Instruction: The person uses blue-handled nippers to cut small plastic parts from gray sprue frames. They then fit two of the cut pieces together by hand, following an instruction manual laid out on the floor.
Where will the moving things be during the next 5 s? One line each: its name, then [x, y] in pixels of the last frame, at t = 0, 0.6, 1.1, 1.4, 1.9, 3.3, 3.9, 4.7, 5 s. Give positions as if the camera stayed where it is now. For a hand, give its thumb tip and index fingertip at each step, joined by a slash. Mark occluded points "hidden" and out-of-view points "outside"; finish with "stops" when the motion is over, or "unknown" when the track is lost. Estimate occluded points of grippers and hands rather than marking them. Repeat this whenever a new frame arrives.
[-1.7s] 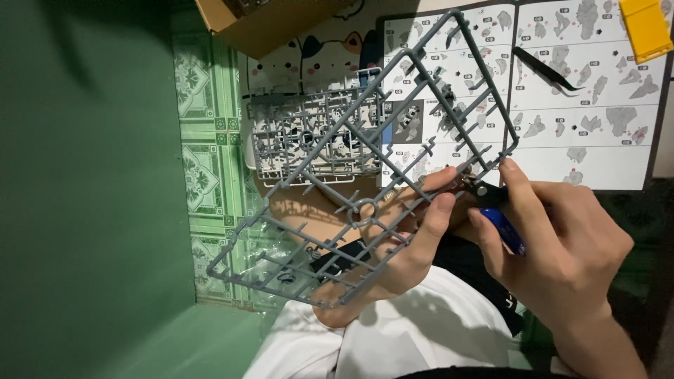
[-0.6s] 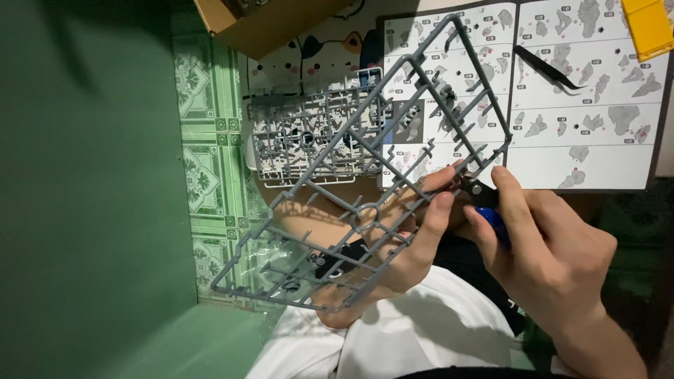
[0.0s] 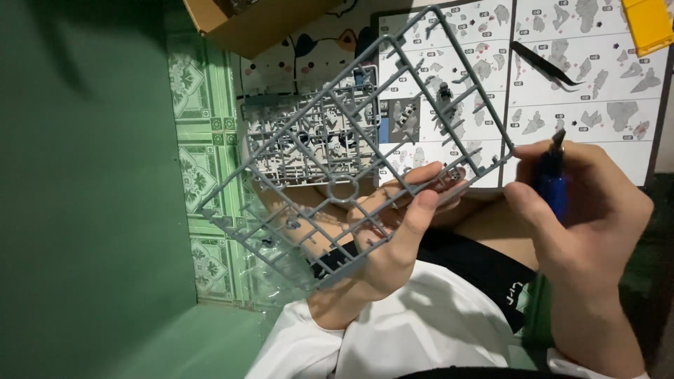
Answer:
gray plastic sprue frame: [356, 163] [367, 155] [369, 153] [373, 152] [370, 155] [399, 132] [303, 90] [283, 129] [267, 114]
blue-handled nippers: [552, 181] [531, 156] [534, 157] [537, 158] [538, 167] [532, 184] [422, 119] [368, 165] [457, 146]
small light gray plastic part: [455, 175] [465, 174] [467, 178] [468, 185] [469, 195] hidden hidden hidden hidden
left hand: [435, 197]/[444, 170] [446, 188]/[454, 165] [446, 189]/[454, 166] [449, 192]/[458, 173] [452, 200]/[460, 183] [433, 201]/[432, 179] [349, 138]/[343, 115] [332, 166]/[319, 143] [319, 178]/[314, 144]
right hand: [509, 175]/[523, 154] [476, 171]/[500, 135] [479, 178]/[500, 138] [479, 183]/[496, 145] [480, 196]/[499, 156] [478, 183]/[490, 169] [379, 115]/[405, 94] [345, 159]/[346, 159] [420, 149]/[425, 146]

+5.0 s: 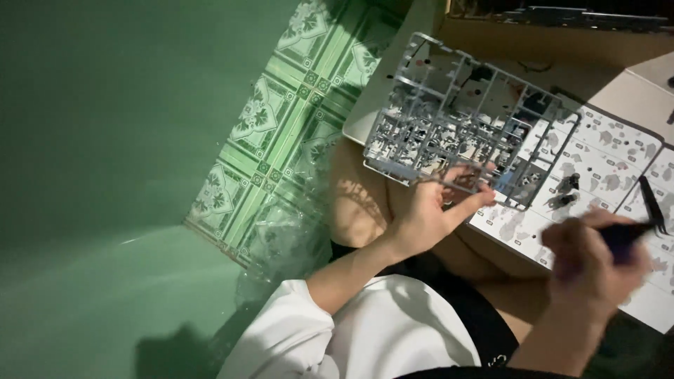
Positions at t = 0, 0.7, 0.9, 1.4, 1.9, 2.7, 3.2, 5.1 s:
gray plastic sprue frame: [471, 122] [390, 140] [422, 138] [438, 185] [438, 142] [439, 142] [440, 151] [437, 145]
blue-handled nippers: [616, 240] [592, 276] [584, 281] [594, 287] [587, 286] [590, 271] [626, 291] [649, 248]
left hand: [487, 200]/[491, 169] [349, 152]/[352, 159] [396, 133]/[400, 138] [442, 125]/[454, 140] [482, 104]/[478, 121] [481, 118]/[505, 105] [490, 144]/[502, 117] [490, 152]/[500, 144]
right hand: [575, 223]/[578, 224] [567, 263]/[563, 262] [567, 271]/[562, 271] [579, 281]/[571, 279] [573, 278]/[563, 276] [577, 260]/[569, 257] [615, 279]/[613, 279] [659, 246]/outside

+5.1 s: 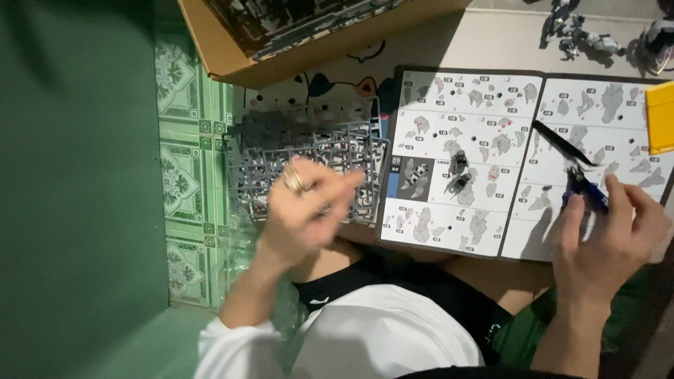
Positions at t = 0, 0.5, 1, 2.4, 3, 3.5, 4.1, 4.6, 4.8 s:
blue-handled nippers: [580, 189] [582, 193] [584, 196] [591, 198] stops
small light gray plastic part: hidden hidden hidden hidden [439, 276] [441, 308] [466, 327] [464, 331] [460, 329]
dark gray model subassembly: [458, 163] [458, 163] [458, 163] [484, 167] [496, 245] [481, 276] [476, 299] [464, 302] [463, 306]
right hand: [584, 192]/[611, 176] [537, 196]/[546, 181] [568, 213]/[571, 201] [485, 175]/[485, 152] [495, 252]/[489, 237] [483, 288]/[479, 264] [479, 312]/[483, 297] [472, 309]/[476, 300] [467, 315]/[473, 304]

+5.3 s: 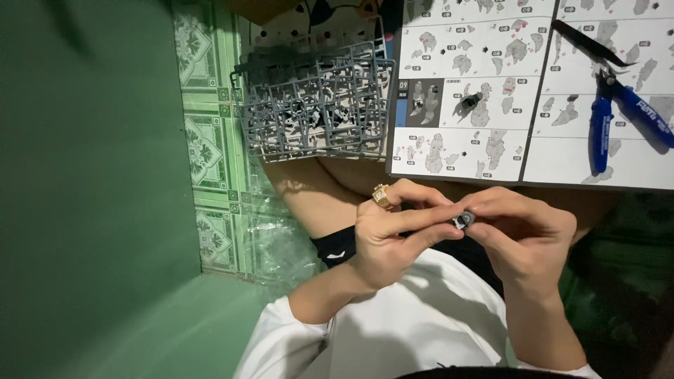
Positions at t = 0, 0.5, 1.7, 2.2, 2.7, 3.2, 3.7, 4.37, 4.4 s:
small light gray plastic part: [459, 223] [453, 218] [455, 216] [453, 233] [452, 246] [454, 252] [448, 249] [429, 196] [428, 193]
dark gray model subassembly: [467, 218] [462, 224] [464, 223] [461, 229] [459, 240] [461, 245] [457, 241] [440, 200] [440, 198]
left hand: [455, 229]/[456, 209] [450, 222]/[451, 207] [447, 219]/[449, 207] [442, 231]/[449, 223] [448, 248]/[448, 235] [443, 251]/[449, 241] [448, 245]/[442, 233] [427, 206]/[425, 198] [426, 202]/[424, 195]
right hand: [468, 228]/[474, 209] [473, 233]/[475, 210] [477, 228]/[468, 206] [460, 236]/[470, 221] [454, 242]/[470, 229] [458, 248]/[471, 232] [456, 240]/[464, 228] [437, 212]/[440, 193] [437, 210]/[441, 190]

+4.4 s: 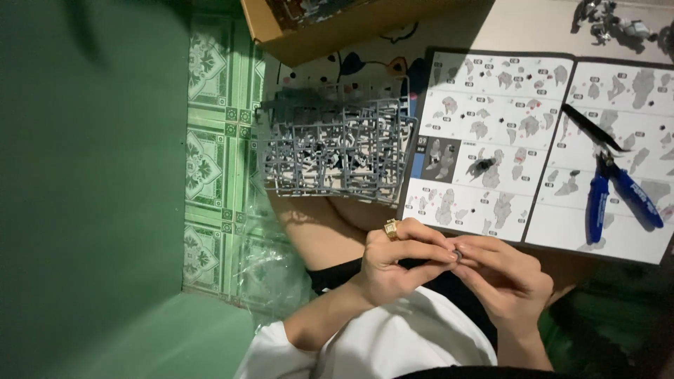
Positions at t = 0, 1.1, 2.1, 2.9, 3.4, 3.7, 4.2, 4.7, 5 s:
small light gray plastic part: [455, 254] [463, 178] [465, 178] [458, 190] [454, 197] [472, 194] [490, 182] [486, 187] [484, 187]
dark gray model subassembly: [459, 255] [473, 191] [473, 195] [483, 200] [485, 203] [488, 205] [484, 206] stops
left hand: [451, 262]/[452, 256] [461, 189]/[457, 171] [466, 186]/[463, 171] [458, 189]/[460, 182] [449, 190]/[455, 192] [466, 194]/[474, 184] [483, 187]/[487, 177] [477, 189]/[482, 182] [477, 190]/[481, 184]
right hand: [455, 265]/[461, 248] [478, 197]/[482, 178] [478, 203]/[481, 183] [490, 204]/[489, 189] [494, 206]/[491, 191] [501, 206]/[495, 192] [494, 209]/[491, 196] [492, 207]/[489, 196] [492, 203]/[489, 195]

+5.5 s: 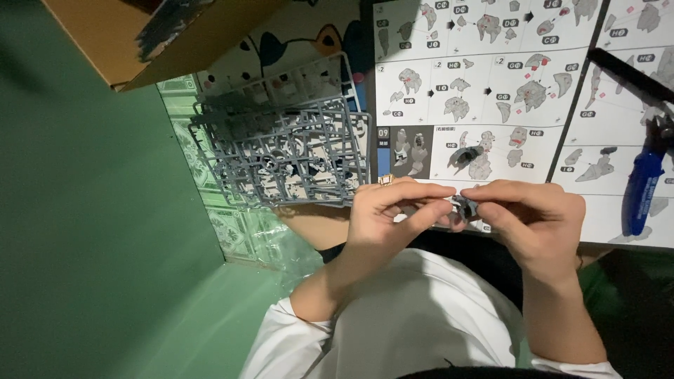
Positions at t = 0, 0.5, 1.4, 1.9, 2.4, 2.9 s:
small light gray plastic part: [454, 200] [451, 205] outside hidden hidden hidden
dark gray model subassembly: [465, 206] [461, 206] [438, 362] [433, 312] [436, 298] [471, 273]
left hand: [446, 205]/[451, 197] [441, 206]/[448, 198] [409, 374]/[410, 371] [408, 324]/[414, 314] [428, 297]/[434, 295] [447, 288]/[460, 268]
right hand: [479, 202]/[473, 192] [473, 201]/[469, 193] [443, 368]/[450, 355] [443, 310]/[444, 289] [444, 294]/[439, 282] [483, 276]/[481, 256]

